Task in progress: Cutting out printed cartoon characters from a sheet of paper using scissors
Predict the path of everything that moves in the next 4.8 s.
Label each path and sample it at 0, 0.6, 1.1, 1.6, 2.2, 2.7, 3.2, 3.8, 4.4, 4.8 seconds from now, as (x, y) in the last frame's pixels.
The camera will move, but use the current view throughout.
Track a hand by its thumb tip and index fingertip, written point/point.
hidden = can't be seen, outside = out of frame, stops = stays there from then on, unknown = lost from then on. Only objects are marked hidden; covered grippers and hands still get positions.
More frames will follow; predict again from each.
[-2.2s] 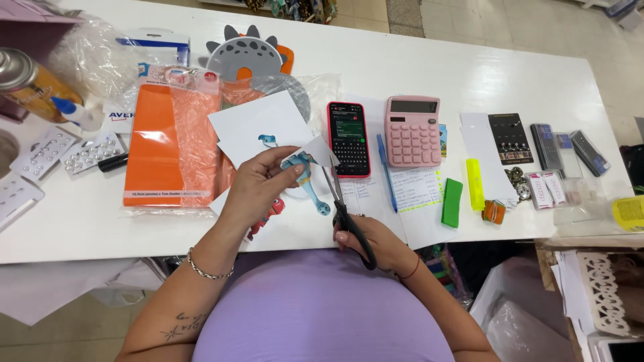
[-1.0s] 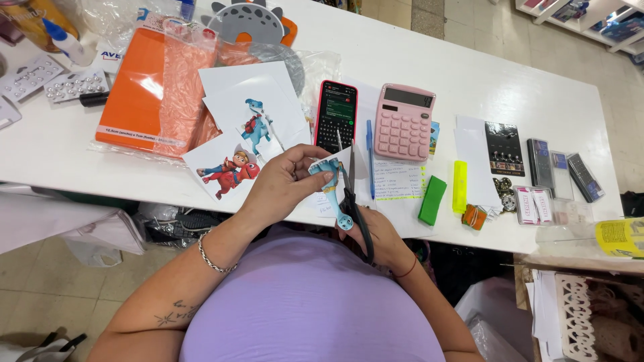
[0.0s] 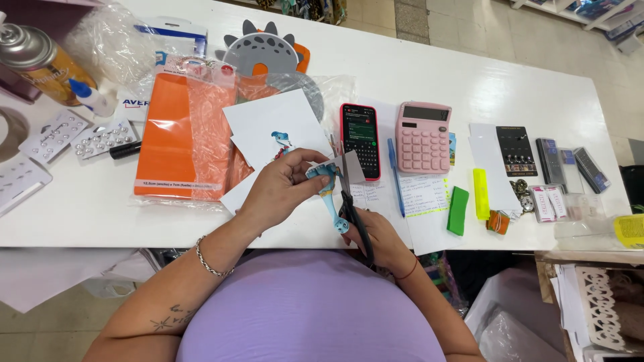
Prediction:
black-handled scissors: (347, 198) (339, 193) (337, 200) (337, 204) (340, 202) (340, 201) (342, 200) (326, 189) (324, 202) (326, 204)
blue long-necked dinosaur paper cutout: (326, 184) (313, 172) (313, 181) (315, 187) (321, 188) (320, 189) (319, 189) (307, 176) (298, 183) (301, 185)
left hand: (324, 183)/(321, 164) (312, 169)/(314, 151) (312, 181)/(315, 165) (314, 184)/(317, 169) (322, 184)/(324, 166) (320, 185)/(323, 169) (321, 184)/(322, 158) (305, 172)/(306, 170) (294, 179)/(300, 177) (295, 183)/(301, 180)
right hand: (340, 220)/(346, 236) (330, 214)/(339, 233) (329, 221)/(335, 241) (326, 226)/(335, 244) (329, 221)/(328, 247) (332, 225)/(334, 246) (331, 223)/(333, 246) (319, 209)/(325, 237) (320, 219)/(326, 239) (320, 224)/(327, 243)

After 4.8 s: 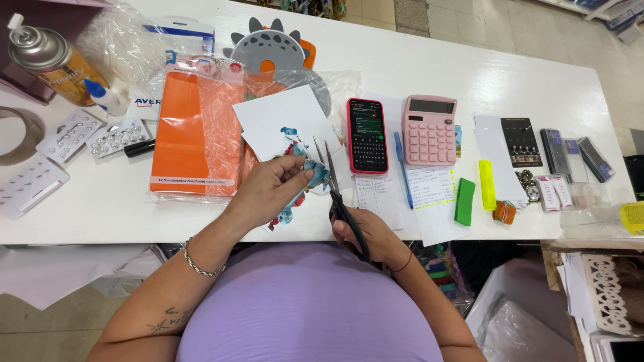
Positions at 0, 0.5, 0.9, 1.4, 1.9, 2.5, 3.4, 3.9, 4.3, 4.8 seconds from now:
blue long-necked dinosaur paper cutout: (312, 179) (313, 180) (317, 182) (330, 188) (327, 186) (319, 167) stops
left hand: (306, 177)/(312, 174) (305, 178)/(310, 177) (313, 179)/(317, 179) (325, 183)/(328, 184) (323, 183)/(326, 180) (315, 164)/(314, 155) (313, 166)/(311, 153) (314, 173)/(310, 163) (311, 179)/(295, 167) (303, 165)/(292, 150)
right hand: (331, 217)/(338, 236) (331, 219)/(341, 240) (334, 217)/(335, 239) (338, 212)/(337, 233) (340, 211)/(334, 234) (338, 214)/(342, 236) (339, 219)/(348, 239) (336, 222)/(347, 240) (337, 228)/(349, 247) (337, 227)/(350, 247)

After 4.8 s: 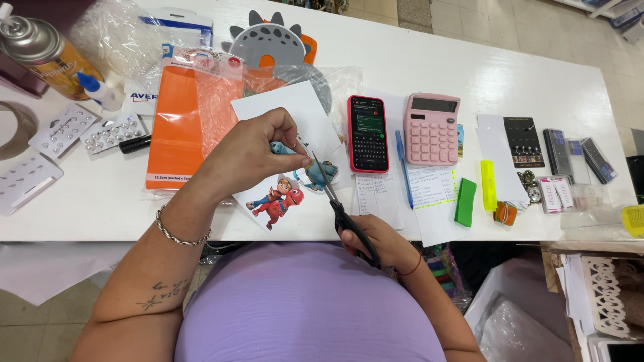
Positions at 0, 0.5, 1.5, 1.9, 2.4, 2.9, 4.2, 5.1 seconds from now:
black-handled scissors: (337, 205) (342, 202) (350, 197) (350, 197) (350, 196) (349, 197) (348, 198) (344, 207)
blue long-necked dinosaur paper cutout: (317, 171) (321, 167) (334, 186) (335, 186) (340, 185) (330, 173) (329, 173) (319, 182)
left hand: (304, 165)/(292, 149) (305, 165)/(301, 144) (325, 182)/(329, 185) (328, 186)/(334, 188) (329, 182)/(334, 186) (326, 166)/(328, 171) (324, 172)/(322, 169) (312, 186)/(314, 177)
right hand: (337, 228)/(350, 248) (340, 224)/(350, 243) (350, 220)/(347, 242) (356, 220)/(346, 244) (354, 215)/(343, 237) (346, 218)/(348, 238) (344, 221)/(350, 241) (342, 233)/(355, 244)

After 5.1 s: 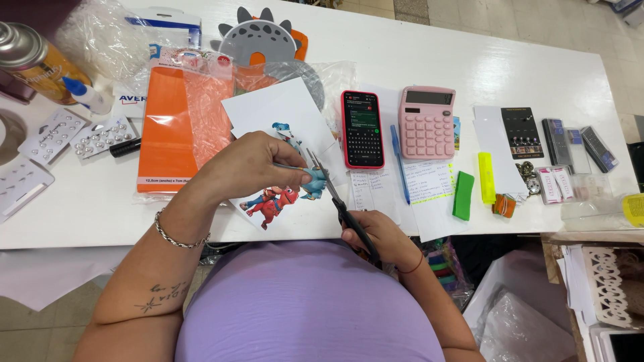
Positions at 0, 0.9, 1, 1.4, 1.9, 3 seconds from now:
blue long-necked dinosaur paper cutout: (312, 180) (325, 177) (325, 176) (326, 178) (322, 179) (304, 191)
left hand: (304, 185)/(307, 176) (320, 182)/(318, 177) (319, 181)/(319, 176) (311, 179)/(313, 177) (312, 171)/(310, 167) (297, 186)/(298, 182)
right hand: (337, 231)/(352, 241) (341, 216)/(346, 238) (341, 216)/(346, 239) (342, 215)/(341, 235) (343, 217)/(345, 236) (335, 237)/(353, 243)

